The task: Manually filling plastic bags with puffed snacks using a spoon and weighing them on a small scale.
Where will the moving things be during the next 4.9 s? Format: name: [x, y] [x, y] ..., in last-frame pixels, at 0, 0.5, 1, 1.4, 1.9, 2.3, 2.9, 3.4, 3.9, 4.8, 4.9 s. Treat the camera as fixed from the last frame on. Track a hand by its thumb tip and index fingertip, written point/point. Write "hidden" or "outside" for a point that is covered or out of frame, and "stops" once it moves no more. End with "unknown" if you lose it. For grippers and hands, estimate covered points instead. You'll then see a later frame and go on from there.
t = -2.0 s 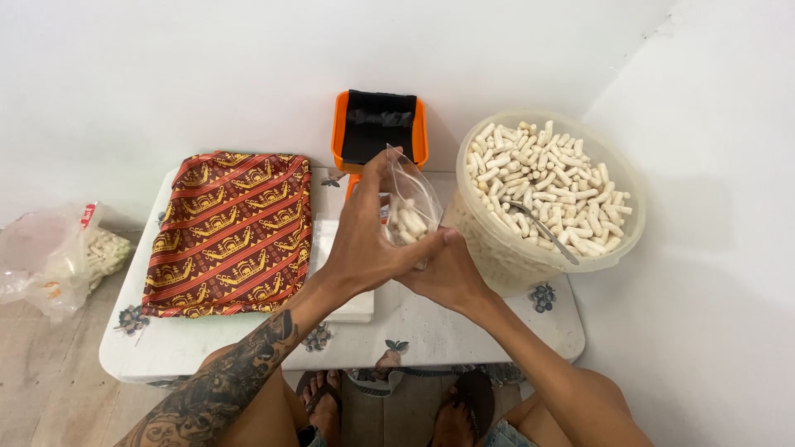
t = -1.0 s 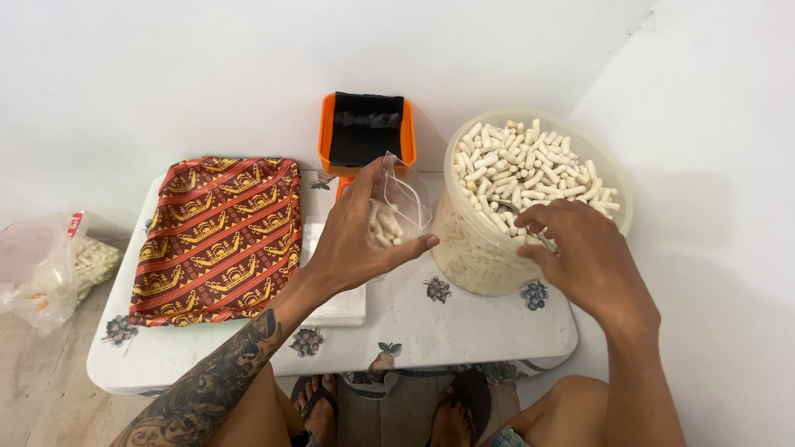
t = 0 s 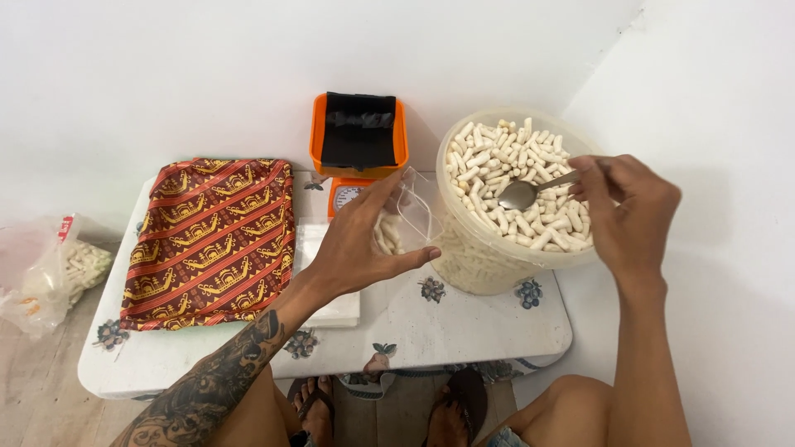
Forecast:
small clear plastic bag of puffed snacks: [402, 223] [406, 224] [406, 225] [409, 230] [417, 241] [421, 250] [410, 234] stops
metal spoon: [550, 184] [548, 188] [560, 183] [561, 184] [532, 191] [479, 213] [570, 173] [533, 182] [540, 178] [565, 181] [562, 182]
left hand: [437, 258]/[407, 171] [443, 261]/[413, 175] [440, 261]/[413, 177] [438, 268]/[417, 183] [436, 281]/[424, 198] [440, 291]/[434, 205] [433, 279]/[419, 189] stops
right hand: [580, 160]/[570, 163] [590, 162]/[561, 177] [601, 161]/[572, 170] [606, 163]/[580, 172] [581, 159]/[557, 171] [508, 185]/[489, 200] [627, 142]/[594, 161] [569, 161]/[545, 176] [583, 153]/[556, 166] [620, 156]/[592, 166] [618, 155]/[590, 167]

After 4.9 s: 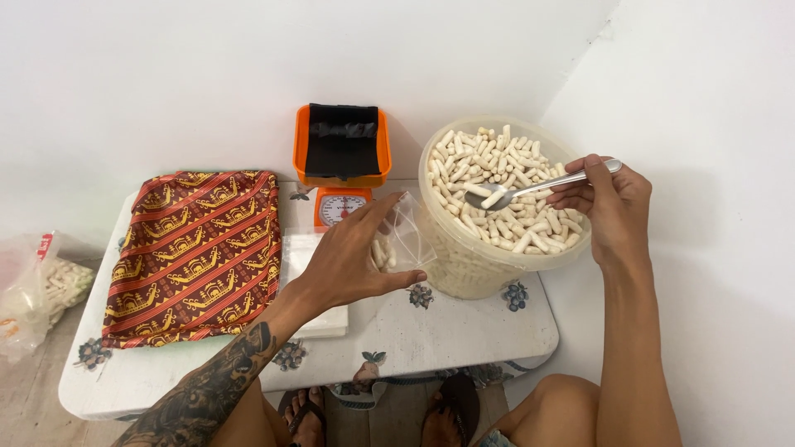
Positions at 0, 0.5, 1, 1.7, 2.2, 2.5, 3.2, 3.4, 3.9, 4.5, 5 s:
metal spoon: [540, 186] [476, 207] [440, 227] [484, 202] [513, 189] [520, 189] [541, 182] [536, 182] [485, 204] [435, 224] [434, 226]
left hand: [420, 282]/[403, 198] [423, 284]/[405, 200] [422, 281]/[398, 196] [420, 278]/[398, 191] [422, 277]/[399, 192] [422, 277]/[398, 193] [423, 280]/[398, 193] [430, 275]/[399, 191] [430, 284]/[402, 200] [428, 269]/[387, 186] [431, 271]/[390, 188]
right hand: [592, 159]/[566, 171] [521, 178]/[495, 196] [469, 208]/[454, 216] [539, 179]/[506, 194] [543, 165]/[524, 182] [556, 165]/[531, 180] [588, 160]/[562, 171] [588, 159]/[561, 170] [531, 171]/[505, 187] [460, 217]/[449, 217] [467, 213]/[453, 218]

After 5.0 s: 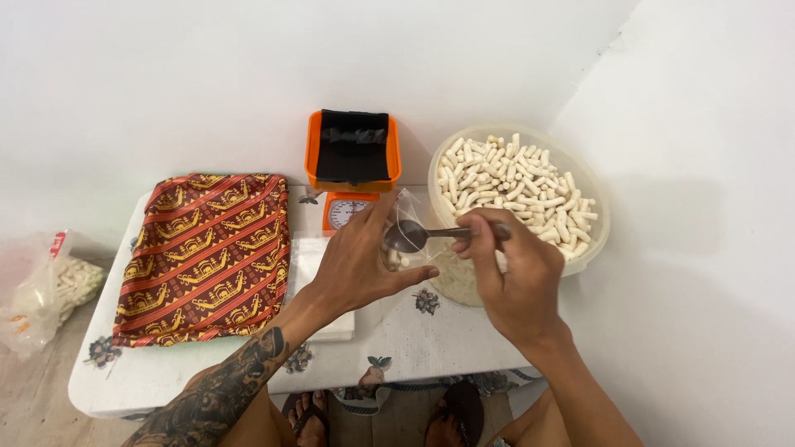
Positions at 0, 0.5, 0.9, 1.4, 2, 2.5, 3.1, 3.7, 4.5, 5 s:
small clear plastic bag of puffed snacks: [404, 243] [403, 242] [405, 241] [403, 242] [406, 242] [407, 249] [417, 271] [408, 250] [405, 244] [405, 245]
metal spoon: [445, 232] [491, 217] [540, 191] [532, 199] [542, 198] [543, 196] [483, 230] [494, 214] [530, 201] [536, 202]
left hand: [440, 277]/[400, 194] [436, 278]/[402, 189] [435, 277]/[405, 193] [433, 279]/[403, 193] [435, 283]/[406, 198] [433, 290]/[410, 203] [433, 314]/[423, 227] [435, 286]/[411, 203] [434, 286]/[406, 199] [430, 285]/[404, 201]
right hand: [478, 220]/[463, 224] [541, 204]/[509, 210] [576, 169]/[557, 183] [577, 175]/[549, 188] [587, 175]/[560, 187] [594, 172]/[566, 182] [515, 194]/[495, 216] [547, 188]/[513, 206] [565, 171]/[540, 188] [580, 178]/[555, 189]

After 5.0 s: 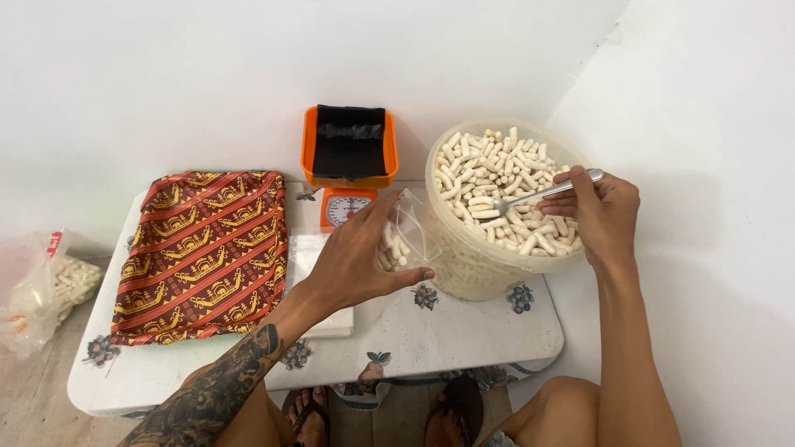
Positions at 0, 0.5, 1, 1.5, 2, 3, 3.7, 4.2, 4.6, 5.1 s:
small clear plastic bag of puffed snacks: [402, 240] [405, 243] [415, 264] [415, 260] [404, 238] stops
metal spoon: [534, 196] [544, 193] [510, 217] [479, 216] [487, 205] [526, 190] [526, 190] [528, 192] [524, 193] [541, 188]
left hand: [428, 280]/[401, 196] [430, 283]/[405, 197] [431, 308]/[422, 217] [428, 305]/[419, 219] [432, 273]/[404, 194] [430, 266]/[399, 185] [431, 269]/[400, 186] stops
right hand: [578, 171]/[553, 183] [589, 171]/[565, 179] [545, 179]/[525, 196] [508, 191]/[493, 204] [525, 194]/[513, 189] [583, 173]/[556, 173] [567, 164]/[542, 179] [571, 167]/[546, 179] [563, 166]/[538, 183] [588, 166]/[562, 176]

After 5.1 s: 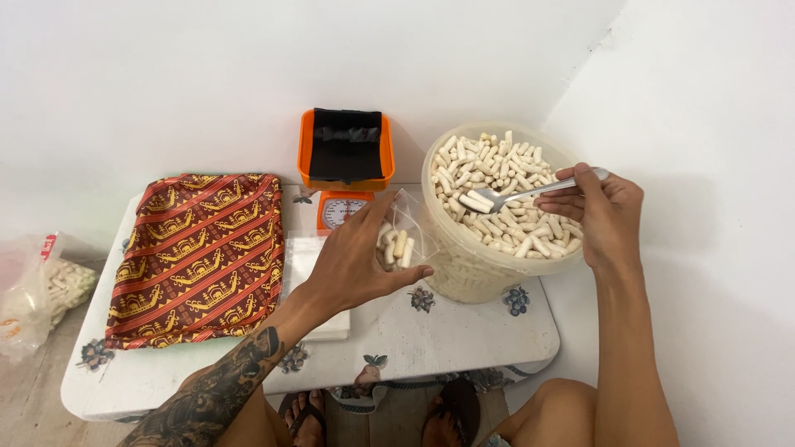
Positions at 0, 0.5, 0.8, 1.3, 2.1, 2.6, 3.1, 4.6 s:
metal spoon: [537, 191] [476, 208] [457, 216] [529, 185] [528, 194] [538, 188] [490, 199] [518, 193]
right hand: [582, 169]/[557, 179] [516, 191]/[492, 202] [495, 205]/[479, 208] [580, 169]/[559, 169] [571, 172]/[546, 182] [583, 169]/[559, 177] [537, 174]/[510, 188] [558, 164]/[533, 182]

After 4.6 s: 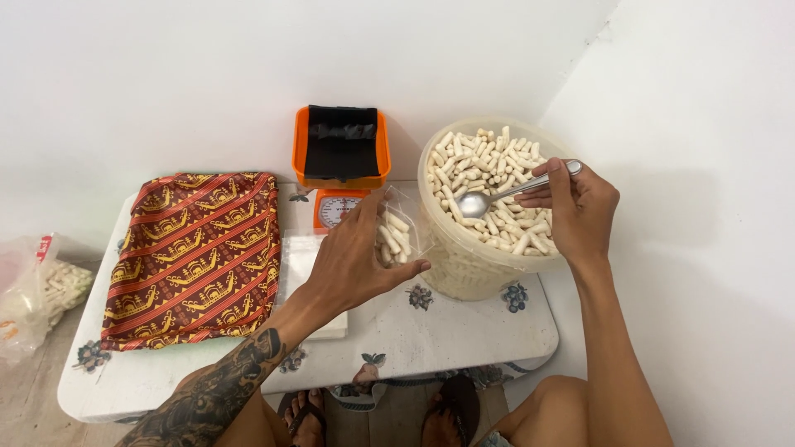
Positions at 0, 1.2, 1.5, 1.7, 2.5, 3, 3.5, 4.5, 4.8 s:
small clear plastic bag of puffed snacks: [396, 233] [400, 240] [402, 242] [404, 246] [398, 234] [394, 227] [391, 227] [355, 153] [354, 97]
metal spoon: [517, 189] [517, 188] [519, 190] [503, 198] [534, 181] [484, 221] stops
left hand: [427, 265]/[389, 192] [427, 275]/[393, 200] [425, 279]/[398, 202] [430, 280]/[402, 204] [430, 270]/[396, 199] [427, 261]/[385, 190] [420, 259]/[380, 187] [354, 173]/[339, 131] [349, 104]/[332, 57]
right hand: [558, 160]/[532, 178] [561, 161]/[538, 174] [566, 159]/[542, 173] [547, 165]/[522, 182] [585, 156]/[559, 167] [478, 239]/[476, 218] [412, 254]/[420, 242] [389, 137]/[380, 118] [385, 97]/[383, 72]

